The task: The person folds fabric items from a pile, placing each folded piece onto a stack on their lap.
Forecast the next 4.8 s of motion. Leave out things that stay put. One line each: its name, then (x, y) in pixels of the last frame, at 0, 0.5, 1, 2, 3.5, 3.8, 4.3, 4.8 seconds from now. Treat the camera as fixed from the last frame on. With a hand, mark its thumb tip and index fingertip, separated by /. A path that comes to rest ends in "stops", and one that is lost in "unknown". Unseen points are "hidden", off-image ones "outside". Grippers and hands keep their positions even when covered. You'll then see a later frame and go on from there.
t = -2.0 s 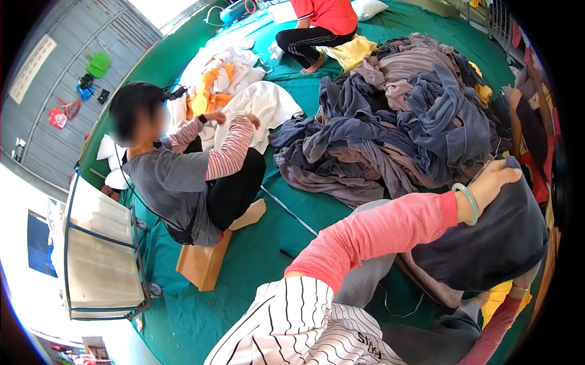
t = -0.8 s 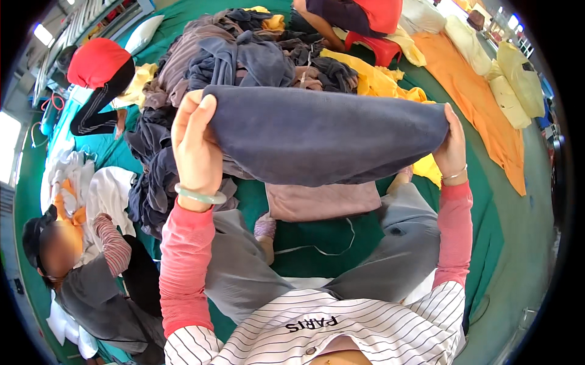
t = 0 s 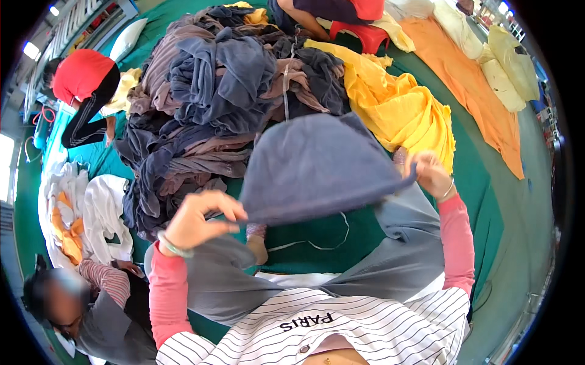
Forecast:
dark blue-grey towel: (320, 169) (311, 183) (306, 191) (306, 191) (306, 191) (306, 191) (306, 191) hidden
dark blue-grey towel: (233, 78) (233, 78) (223, 66) (248, 169) (281, 114) (275, 119) (295, 107) (320, 204)
left hand: (233, 227)/(231, 218) (274, 214)/(273, 202) (231, 107)/(220, 96) (243, 94)/(281, 98) (223, 97)/(233, 86) (211, 100)/(213, 87) (225, 97)/(229, 86) (254, 250)/(264, 244)
right hand: (418, 163)/(418, 170) (361, 182)/(361, 173) (357, 176)/(352, 165) (304, 164)/(289, 152) (412, 87)/(406, 82) (429, 89)/(414, 86) (429, 88)/(421, 84) (401, 201)/(403, 205)

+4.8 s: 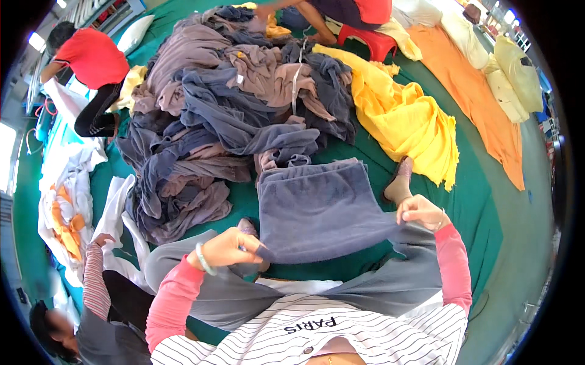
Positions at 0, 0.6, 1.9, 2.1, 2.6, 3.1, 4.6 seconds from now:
dark blue-grey towel: (324, 214) (315, 196) (307, 217) (307, 217) (307, 217) (307, 217) hidden
dark blue-grey towel: hidden hidden (273, 116) (283, 128) (330, 132) (336, 150) (313, 191)
left hand: (256, 258)/(267, 252) (267, 210)/(265, 192) (244, 69)/(290, 62) (289, 110)/(300, 84) (236, 101)/(242, 100) (241, 118)/(243, 109) (279, 241)/(291, 198)
right hand: (404, 213)/(406, 217) (346, 181)/(347, 178) (339, 94)/(323, 78) (331, 126)/(312, 123) (428, 90)/(418, 88) (458, 125)/(462, 114) (343, 205)/(340, 178)

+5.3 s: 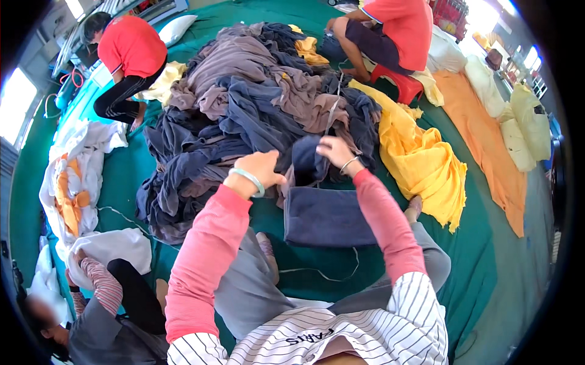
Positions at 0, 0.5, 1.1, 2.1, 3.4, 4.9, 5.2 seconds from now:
dark blue-grey towel: (309, 160) (331, 82) (347, 173) (366, 166) (333, 215) (334, 244) (334, 244)
dark blue-grey towel: hidden hidden hidden hidden hidden (328, 201) (355, 162)
left hand: (284, 181)/(273, 161) (330, 130)/(331, 125) (318, 117)/(344, 133) (302, 120)/(305, 110) (304, 237)/(300, 219) (328, 185)/(338, 167) (272, 111)/(300, 108)
right hand: (318, 151)/(320, 147) (384, 36)/(363, 10) (412, 140)/(398, 135) (457, 140)/(455, 138) (332, 190)/(331, 183) (398, 153)/(375, 152) (452, 148)/(437, 141)

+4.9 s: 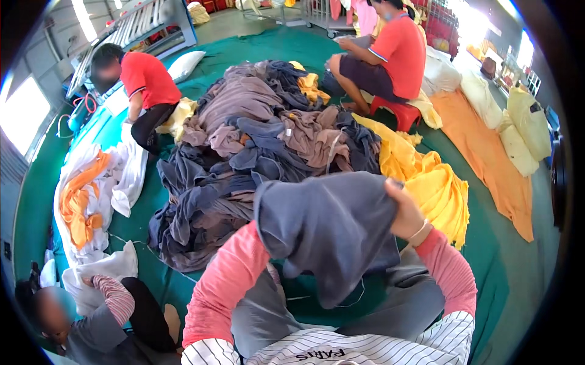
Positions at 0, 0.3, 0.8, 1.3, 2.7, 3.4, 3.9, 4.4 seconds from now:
dark blue-grey towel: (329, 228) (352, 192) (368, 191) (362, 195) (357, 251) stops
dark blue-grey towel: hidden hidden hidden hidden (272, 175) (309, 137) (326, 146) (357, 204)
left hand: (326, 213)/(335, 197) (277, 150)/(300, 147) (298, 157)/(295, 139) (296, 157)/(297, 125) (282, 198)/(258, 192) (291, 104)/(295, 101) (261, 104)/(304, 84) (285, 158)/(319, 159)
right hand: (391, 180)/(370, 181) (443, 169)/(428, 165) (466, 173)/(460, 162) (452, 161)/(444, 152) (228, 263)/(221, 260) (347, 286)/(342, 286) (357, 208)/(349, 201) (424, 172)/(415, 161)

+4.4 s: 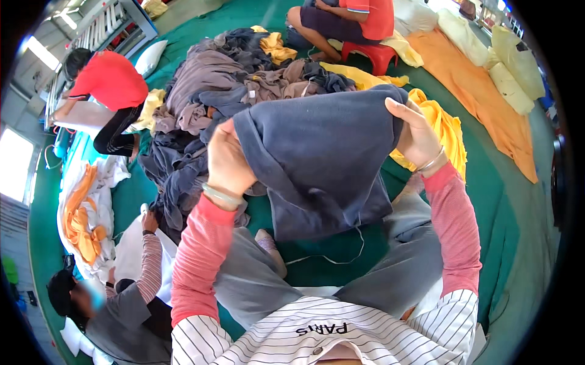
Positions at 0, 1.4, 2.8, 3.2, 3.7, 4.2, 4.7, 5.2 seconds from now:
dark blue-grey towel: (320, 151) (344, 181) (334, 211) stops
brown towel: hidden hidden (295, 167) (280, 141) (327, 146) (331, 142) (371, 139) (347, 154)
left hand: (228, 118)/(260, 110) (249, 234)/(263, 234) (279, 191)/(275, 194) (271, 128)/(276, 122) (245, 119)/(269, 107) (251, 101)/(275, 93) (335, 124)/(359, 148) (338, 120)/(349, 126)
right hand: (390, 102)/(378, 92) (453, 182)/(447, 162) (365, 218)/(363, 194) (357, 182)/(354, 165) (353, 144)/(344, 132) (383, 147)/(342, 136) (420, 88)/(380, 87) (382, 112)/(345, 117)

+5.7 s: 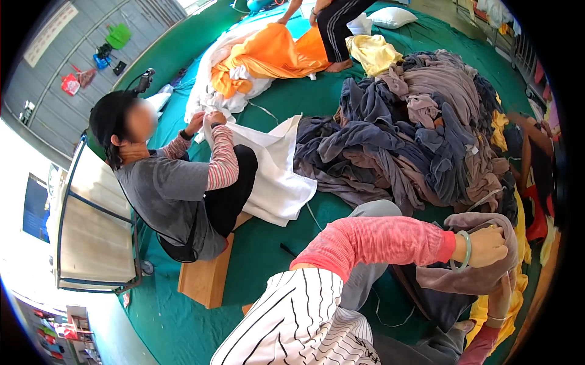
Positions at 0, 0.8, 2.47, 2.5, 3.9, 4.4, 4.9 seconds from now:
brown towel: (475, 265) (477, 260) (485, 271) (485, 270) (494, 248) (510, 269) (500, 272)
left hand: (495, 260)/(490, 255) (493, 257)/(498, 253) (501, 263)/(499, 260) (505, 257)/(502, 255) (494, 187)/(501, 178) (509, 183)/(506, 179) (466, 245)/(464, 227)
right hand: (508, 276)/(507, 259) (515, 270)/(516, 256) (523, 271)/(523, 259) (527, 272)/(525, 260) unknown

